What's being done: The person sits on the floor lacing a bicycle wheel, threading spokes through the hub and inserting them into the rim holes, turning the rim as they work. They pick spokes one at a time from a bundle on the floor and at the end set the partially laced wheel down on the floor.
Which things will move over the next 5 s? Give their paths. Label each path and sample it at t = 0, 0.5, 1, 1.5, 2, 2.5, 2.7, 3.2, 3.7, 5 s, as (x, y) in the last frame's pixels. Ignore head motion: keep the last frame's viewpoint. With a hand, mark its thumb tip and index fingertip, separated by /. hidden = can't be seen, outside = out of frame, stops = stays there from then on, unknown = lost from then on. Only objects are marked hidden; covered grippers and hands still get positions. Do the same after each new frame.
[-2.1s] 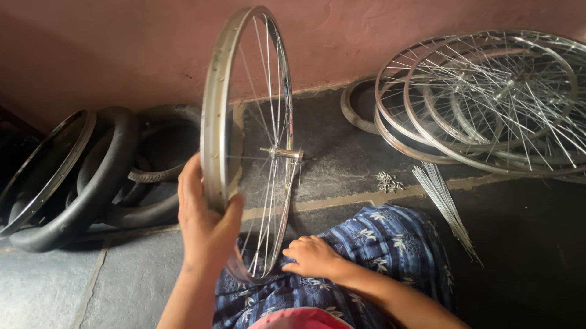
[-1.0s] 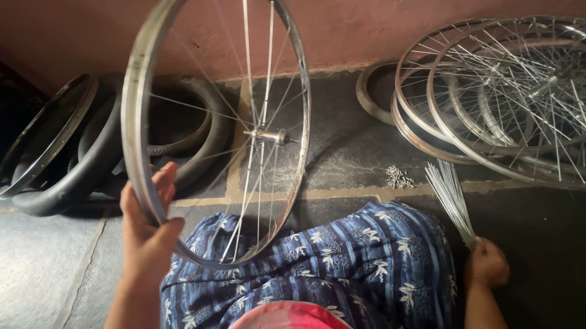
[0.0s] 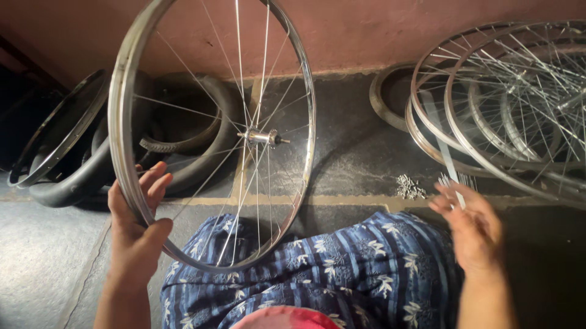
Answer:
partially laced bicycle wheel: (236, 132) (236, 134) (240, 132) (241, 132) (244, 133) (246, 132) (249, 133) (268, 135) (268, 143) (265, 142)
single metal spoke: (443, 149) (331, 137) (321, 149) (326, 152) (327, 150) (326, 148) (332, 146) (274, 137) (257, 135) (241, 101)
left hand: (165, 226)/(133, 168) (158, 223)/(127, 166) (150, 227)/(114, 164) (158, 228)/(123, 167) (160, 227)/(126, 163) (162, 229)/(130, 163) (168, 231)/(139, 167) (213, 232)/(170, 184) (236, 122)/(241, 117) (222, 63)/(227, 62)
right hand: (458, 208)/(453, 184) (417, 149)/(378, 156) (399, 148)/(365, 162) (397, 148)/(366, 161) (406, 146)/(375, 161) (395, 144)/(368, 157) (364, 150)/(349, 147) (292, 149)/(303, 134) (287, 153)/(299, 138) (279, 153)/(292, 139)

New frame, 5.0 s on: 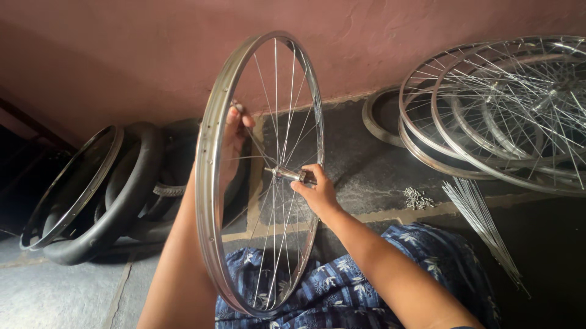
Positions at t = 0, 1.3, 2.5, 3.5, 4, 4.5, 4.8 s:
partially laced bicycle wheel: (275, 174) (284, 168) (289, 161) (290, 161) (310, 162) (316, 160) (304, 164)
left hand: (236, 108)/(240, 107) (241, 257)/(245, 222) (226, 240)/(232, 213) (290, 228)/(285, 212) (353, 221)/(355, 201) (351, 208)/(354, 203) (337, 216)/(344, 212)
right hand: (289, 181)/(299, 167) (296, 192)/(289, 187) (428, 214)/(434, 204) (395, 211)/(392, 207) (345, 285)/(341, 282) (342, 286)/(343, 281) (351, 299)/(351, 296)

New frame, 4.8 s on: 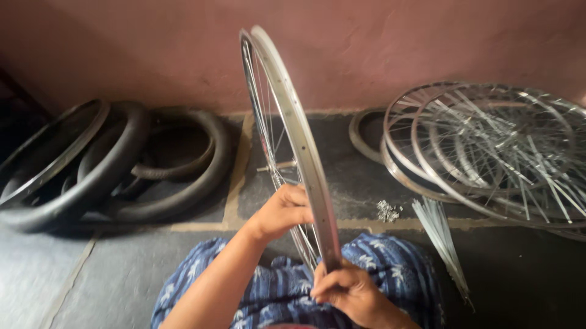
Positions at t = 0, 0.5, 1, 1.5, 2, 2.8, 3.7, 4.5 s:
partially laced bicycle wheel: (289, 163) (279, 166) (287, 164) (284, 164) (283, 164) (279, 165) stops
small spoke nipple: hidden (360, 236) (343, 203) hidden hidden hidden hidden hidden
left hand: (314, 216)/(321, 213) (318, 206)/(326, 204) (330, 201)/(334, 201) (329, 200)/(334, 198) (328, 205)/(333, 202) (319, 209)/(328, 202) (316, 211)/(324, 209) (313, 211)/(323, 208)
right hand: (315, 296)/(316, 293) (366, 243)/(364, 235) (346, 205)/(347, 198) (336, 203)/(337, 197) (332, 215)/(331, 204) (340, 238)/(331, 213) (323, 266)/(344, 236) (322, 267)/(341, 237)

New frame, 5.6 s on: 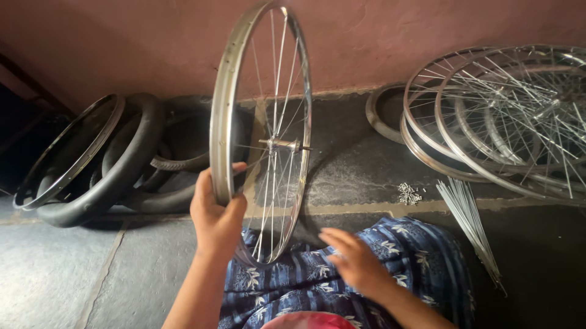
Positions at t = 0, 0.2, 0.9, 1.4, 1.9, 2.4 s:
partially laced bicycle wheel: (271, 142) (280, 137) (262, 149) (246, 151) (235, 148) (287, 150)
left hand: (238, 198)/(233, 168) (252, 227)/(245, 202) (241, 208)/(213, 166) (227, 221)/(191, 180) (206, 188)/(168, 170) (268, 206)/(261, 201)
right hand: (331, 257)/(323, 235) (392, 240)/(391, 223) (390, 243)/(394, 228) (299, 259)/(288, 249) (321, 219)/(318, 213) (332, 211)/(347, 190)

